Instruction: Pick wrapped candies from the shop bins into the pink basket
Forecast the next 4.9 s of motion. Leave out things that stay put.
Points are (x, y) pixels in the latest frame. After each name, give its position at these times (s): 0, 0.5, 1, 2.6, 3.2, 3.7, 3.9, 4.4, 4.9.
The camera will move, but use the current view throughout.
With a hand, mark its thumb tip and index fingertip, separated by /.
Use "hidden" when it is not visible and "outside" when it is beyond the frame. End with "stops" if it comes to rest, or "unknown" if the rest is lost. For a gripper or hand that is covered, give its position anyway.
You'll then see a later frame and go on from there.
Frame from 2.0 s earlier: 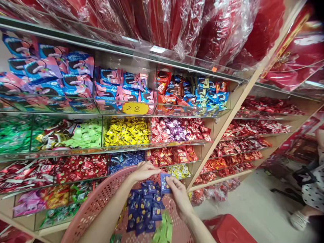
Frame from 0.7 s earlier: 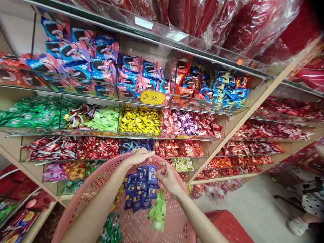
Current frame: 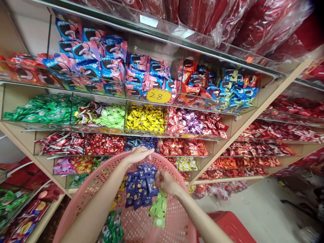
pink perforated plastic basket: (129, 203) (127, 203) (122, 205) (106, 200) (101, 199) (100, 198) (101, 198) (105, 196) (112, 198)
dark blue wrapped candy: (151, 180) (148, 183) (145, 184) hidden hidden hidden hidden hidden hidden
dark blue wrapped candy: hidden hidden hidden hidden hidden hidden hidden (155, 146) (150, 161)
left hand: (154, 149)/(151, 161) (151, 149)/(148, 160) (147, 149)/(144, 159) (126, 150)/(127, 157) (123, 150)/(124, 158) (124, 148)/(125, 156) (124, 147)/(125, 156) (130, 146)/(130, 154) (139, 145)/(138, 153)
right hand: (155, 185)/(158, 179) (150, 186)/(153, 180) (148, 185)/(151, 180) (148, 149)/(153, 153) (146, 155)/(151, 153) (147, 154)/(150, 151) (148, 155)/(149, 149) (151, 149)/(155, 140) (147, 165)/(146, 159)

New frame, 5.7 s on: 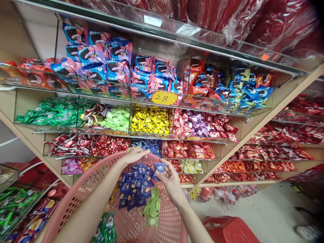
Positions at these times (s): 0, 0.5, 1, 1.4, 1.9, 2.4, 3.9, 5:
pink perforated plastic basket: (118, 203) (123, 204) (131, 203) (135, 203) (133, 204) (129, 209) (111, 206) (110, 208)
dark blue wrapped candy: (159, 168) (163, 172) (170, 176) (174, 177) (168, 176) (163, 174) hidden hidden
left hand: (150, 150)/(147, 159) (155, 151)/(151, 160) (163, 154)/(159, 162) (166, 154)/(162, 162) (164, 151)/(159, 160) (156, 150)/(153, 160) (145, 145)/(142, 158) (139, 143)/(138, 156)
right hand: (157, 172)/(161, 159) (161, 175)/(164, 164) (168, 178)/(169, 169) (172, 179)/(170, 172) (170, 174)/(170, 165) (161, 179)/(161, 171) (117, 174)/(121, 168) (148, 190)/(147, 190)

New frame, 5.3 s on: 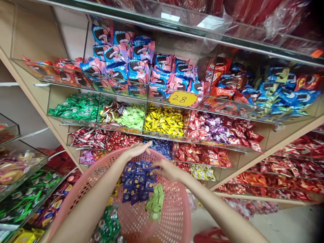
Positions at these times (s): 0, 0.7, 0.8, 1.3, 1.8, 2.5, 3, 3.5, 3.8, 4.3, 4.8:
pink perforated plastic basket: (123, 201) (120, 202) (120, 202) (119, 198) (116, 198) (112, 195) (109, 197) (113, 194) (115, 193) (119, 195) (120, 197)
left hand: (152, 142)/(150, 155) (148, 141)/(147, 155) (148, 141)/(147, 155) (150, 141)/(148, 155) (146, 141)/(145, 155) (140, 145)/(139, 157) (136, 143)/(135, 156) (140, 142)/(140, 155) (143, 142)/(142, 155) (147, 143)/(146, 155) (154, 147)/(151, 156)

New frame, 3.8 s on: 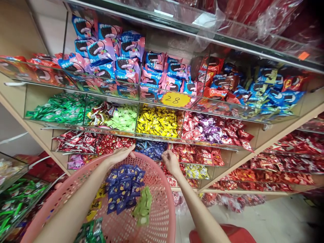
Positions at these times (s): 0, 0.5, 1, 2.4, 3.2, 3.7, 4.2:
pink perforated plastic basket: (105, 203) (110, 204) (111, 206) (137, 205) (139, 203) (136, 210) (129, 223)
dark blue wrapped candy: (157, 155) (152, 158) (162, 157) (187, 168) (175, 168) (173, 172) (162, 179)
left hand: (136, 145)/(135, 158) (140, 146)/(139, 158) (148, 150)/(144, 159) (171, 157)/(166, 164) (170, 163)/(168, 166) (170, 167)/(165, 169) (163, 168)/(160, 169)
right hand: (162, 155)/(163, 156) (160, 167)/(158, 165) (168, 165)/(168, 163) (192, 180)/(191, 177) (181, 178)/(179, 177) (184, 174)/(179, 173) (169, 183)/(169, 185)

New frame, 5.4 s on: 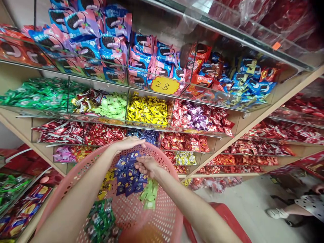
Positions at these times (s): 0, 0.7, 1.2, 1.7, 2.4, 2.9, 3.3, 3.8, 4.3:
pink perforated plastic basket: (114, 197) (105, 199) (98, 215) (90, 206) (75, 196) (79, 195) (78, 196) (81, 197) hidden
left hand: (144, 141)/(145, 148) (133, 146)/(132, 155) (121, 150)/(122, 160) (112, 139)/(117, 145) (101, 137)/(106, 142) (103, 137)/(108, 142) (105, 136)/(109, 142) (107, 136)/(113, 141) unknown
right hand: (136, 158)/(138, 160) (175, 177)/(174, 190) (173, 202)/(172, 216) (170, 191)/(169, 207) (154, 169)/(154, 179) (152, 136)/(155, 135) stops

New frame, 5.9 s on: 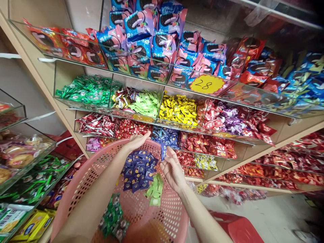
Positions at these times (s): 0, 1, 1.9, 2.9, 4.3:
pink perforated plastic basket: (123, 196) (122, 192) (127, 187) (123, 180) (134, 182)
dark blue wrapped candy: (163, 152) (156, 159) (156, 161) hidden hidden
left hand: (150, 132)/(151, 140) (151, 133)/(153, 139) (157, 133)/(158, 140) (146, 129)/(148, 136) (161, 133)/(162, 140)
right hand: (165, 157)/(168, 147) (157, 160)/(160, 156) (155, 159)/(162, 161) (176, 141)/(177, 141) (193, 145)/(190, 144)

